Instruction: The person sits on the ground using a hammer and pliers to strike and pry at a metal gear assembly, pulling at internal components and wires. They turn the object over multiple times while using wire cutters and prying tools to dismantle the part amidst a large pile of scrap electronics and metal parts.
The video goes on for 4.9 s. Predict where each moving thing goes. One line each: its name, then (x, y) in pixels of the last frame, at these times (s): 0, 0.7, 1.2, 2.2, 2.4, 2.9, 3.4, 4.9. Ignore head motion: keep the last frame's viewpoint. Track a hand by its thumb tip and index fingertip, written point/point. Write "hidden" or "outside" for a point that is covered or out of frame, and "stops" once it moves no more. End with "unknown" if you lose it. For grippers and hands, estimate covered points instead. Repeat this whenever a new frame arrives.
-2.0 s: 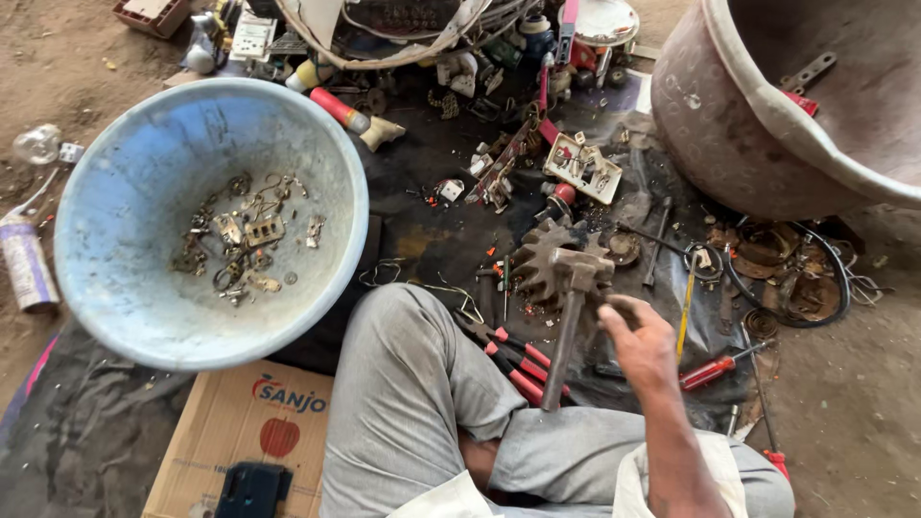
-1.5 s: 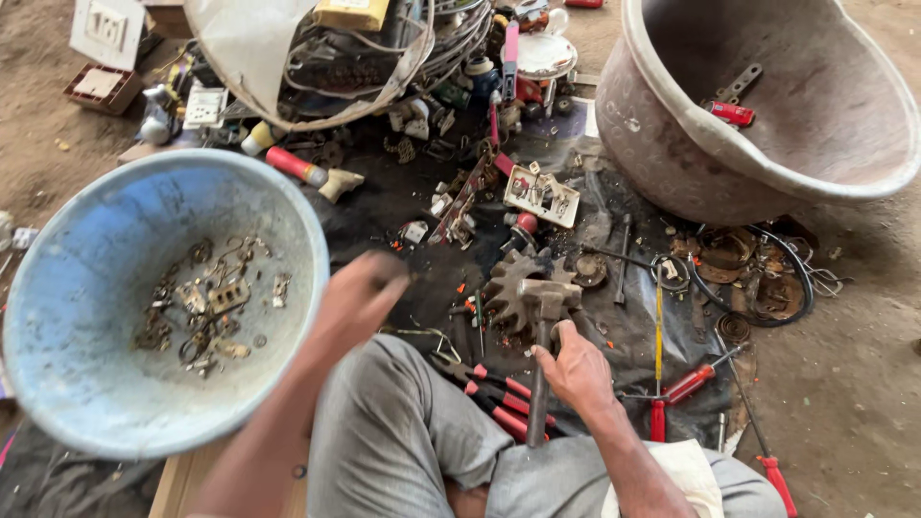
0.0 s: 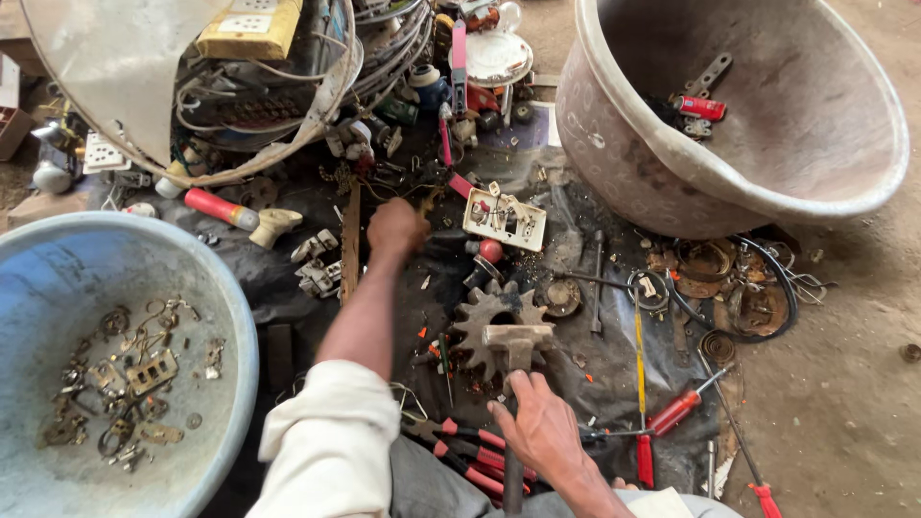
metal hammer: (515, 377) (516, 366) (522, 367) (524, 353) (522, 333) (510, 348) (508, 341) (522, 354)
small brass component with wires: (422, 206) (482, 372) (456, 332) (465, 326) (467, 325) (463, 329) stops
left hand: (424, 218)/(413, 220) (460, 367)/(466, 369) (455, 313)/(469, 315) (469, 335)/(461, 326) (472, 335)/(465, 330) (475, 336)/(466, 331) (465, 337)/(461, 329) (461, 334)/(463, 331)
right hand: (494, 405)/(513, 381) (483, 359)/(480, 341) (525, 369)/(540, 342) (511, 371)/(513, 376) (520, 382)/(541, 348) (517, 391)/(535, 353) (514, 383)/(532, 350) (522, 398)/(542, 360)

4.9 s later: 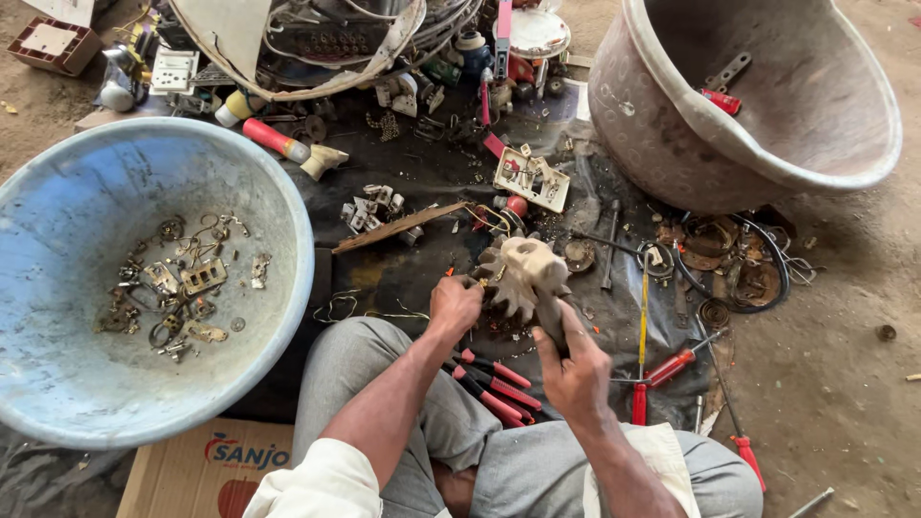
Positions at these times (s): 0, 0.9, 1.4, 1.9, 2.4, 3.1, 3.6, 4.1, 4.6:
red and black handled pliers: (478, 371) (467, 364) (495, 372) (501, 295) (486, 311) stops
small brass component with wires: (478, 278) (454, 232) (476, 227) (470, 233) (447, 227) (466, 254) stops
left hand: (480, 283)/(481, 283) (452, 233)/(450, 229) (475, 227)/(482, 221) (469, 228)/(472, 217) (457, 234)/(452, 227) (462, 254)/(464, 252) stops
right hand: (538, 331)/(560, 298) (467, 372)/(467, 352) (506, 396)/(526, 384) (502, 344)/(500, 298) (481, 361)/(477, 327) (489, 377)/(487, 343) (485, 373)/(484, 353) stops

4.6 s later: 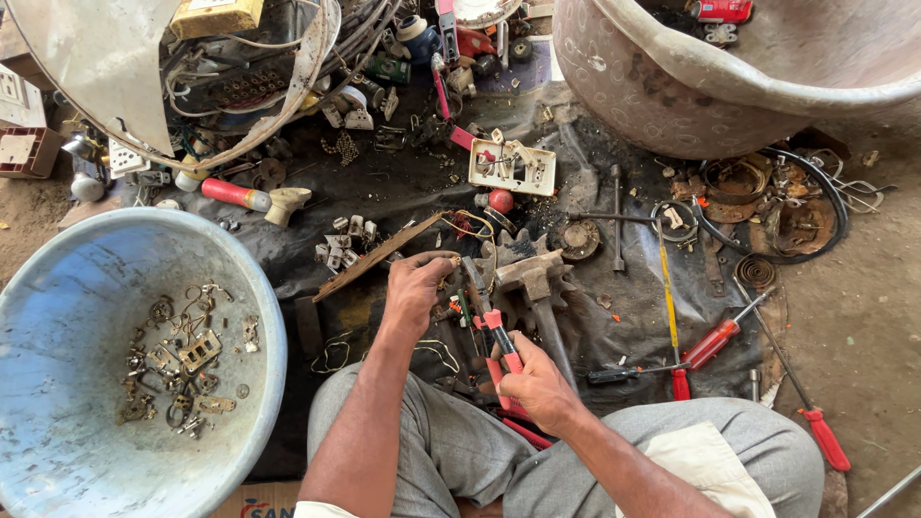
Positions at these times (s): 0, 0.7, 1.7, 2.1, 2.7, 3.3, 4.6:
red and black handled pliers: (488, 324) (490, 322) (484, 326) (491, 324) (504, 326) (617, 256) (615, 273)
left hand: (450, 264)/(457, 257) (452, 264)/(457, 257) (449, 261)/(455, 259) (452, 263)/(457, 260) (457, 259)/(462, 256) (508, 320)/(501, 314) (443, 240)/(450, 240)
right hand: (500, 386)/(494, 360) (503, 389)/(497, 359) (505, 390)/(491, 359) (495, 371)/(499, 361) (518, 383)/(519, 363) (582, 296)/(594, 273) (620, 314)/(625, 298)

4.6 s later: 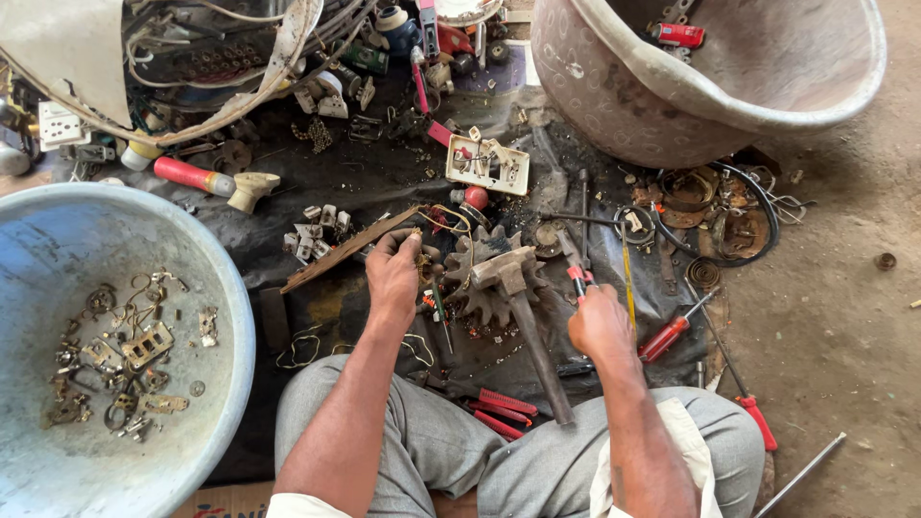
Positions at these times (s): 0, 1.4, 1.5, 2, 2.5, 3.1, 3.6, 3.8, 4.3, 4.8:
red and black handled pliers: (577, 272) (483, 327) (483, 326) (489, 322) (478, 324) (476, 326) (471, 326) (471, 326) (477, 321) (474, 318)
small brass component with wires: (417, 239) (424, 242) (427, 241) (444, 238) (452, 240) (443, 247) (435, 251) (436, 251) (437, 245) (443, 237)
left hand: (415, 233)/(421, 233) (398, 228)/(410, 222) (404, 227)/(417, 223) (446, 244)/(448, 230) (448, 250)/(449, 240) (440, 247)/(442, 235) (434, 245)/(430, 242) (437, 247)/(432, 246) (442, 249)/(440, 250) (437, 240)/(446, 246)
right hand: (581, 311)/(586, 296) (503, 387)/(494, 364) (503, 386)/(493, 363) (504, 377)/(495, 354) (498, 382)/(491, 354) (485, 390)/(481, 360) (483, 391)/(477, 364) (481, 392)/(476, 363) (485, 386)/(479, 360) (481, 370)/(478, 353)

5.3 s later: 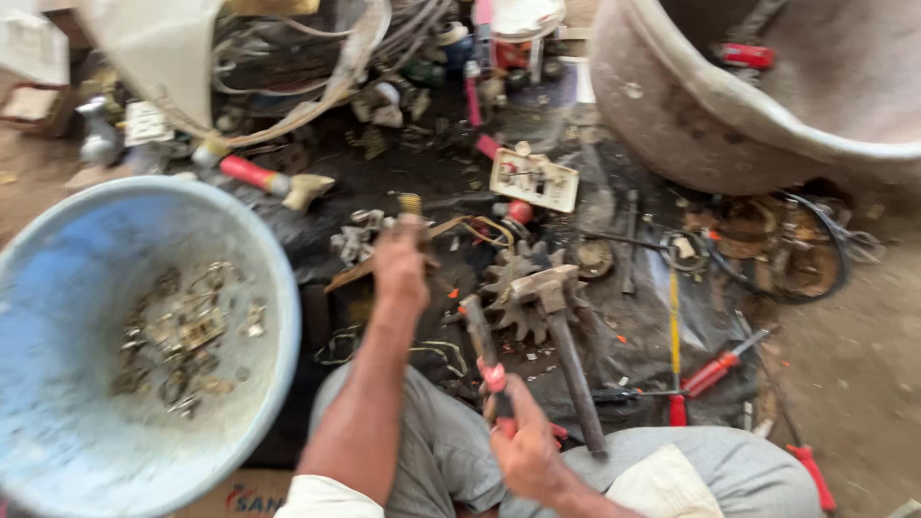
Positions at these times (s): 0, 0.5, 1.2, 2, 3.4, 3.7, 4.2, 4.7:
red and black handled pliers: (491, 371) (503, 336) (502, 334) (501, 330) (496, 334) (493, 334) (498, 334) (499, 379)
small brass component with wires: (410, 207) (479, 233) (485, 239) (482, 242) (486, 242) (486, 241) (486, 239) (387, 196)
left hand: (406, 216)/(417, 224) (471, 240)/(476, 248) (481, 248)/(480, 251) (473, 243)/(472, 260) (476, 243)/(481, 256) (475, 243)/(480, 257) (475, 241)/(482, 257) (404, 216)/(413, 221)
right hand: (499, 424)/(488, 376) (512, 404)/(497, 352) (514, 403)/(505, 373) (516, 398)/(504, 369) (514, 405)/(511, 372) (510, 403)/(497, 345) (507, 397)/(500, 366) (521, 427)/(502, 387)

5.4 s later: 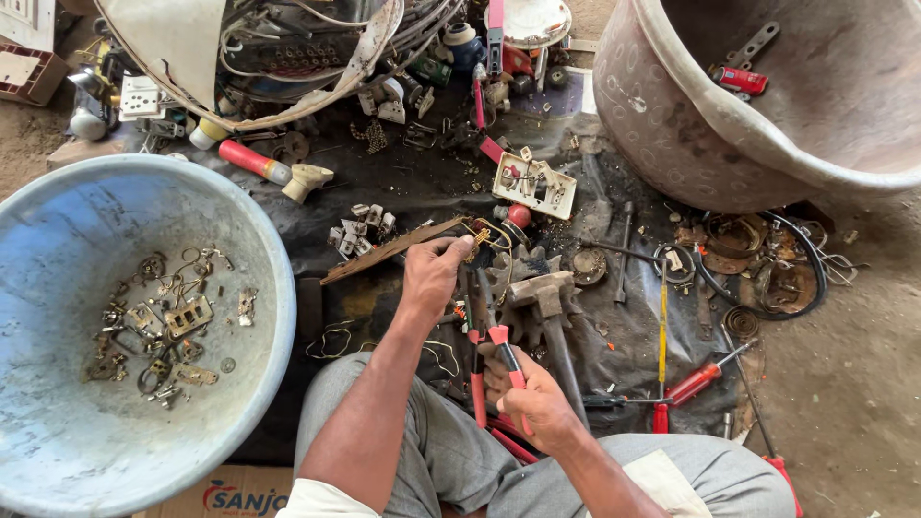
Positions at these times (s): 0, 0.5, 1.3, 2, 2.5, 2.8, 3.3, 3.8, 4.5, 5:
red and black handled pliers: (488, 338) (487, 340) (497, 336) (500, 339) (495, 361) (512, 333) (497, 339) stops
small brass component with wires: (481, 237) (486, 241) (489, 241) (497, 253) (399, 200) (451, 219) (481, 242) (486, 257) (496, 262) (498, 263)
left hand: (469, 238)/(473, 246) (476, 241)/(472, 244) (479, 241)/(485, 250) (484, 251)/(482, 252) (409, 207)/(418, 220) (439, 224)/(446, 232) (468, 241)/(469, 256) (477, 254)/(471, 250) (485, 258)/(481, 253) (487, 259)/(485, 254)
right hand: (505, 406)/(484, 351) (509, 408)/(484, 353) (519, 403)/(495, 359) (527, 408)/(507, 368) (511, 404)/(499, 371) (509, 392)/(496, 360) (513, 405)/(492, 360) (510, 403)/(491, 370) (516, 408)/(493, 370) (522, 406)/(498, 366)

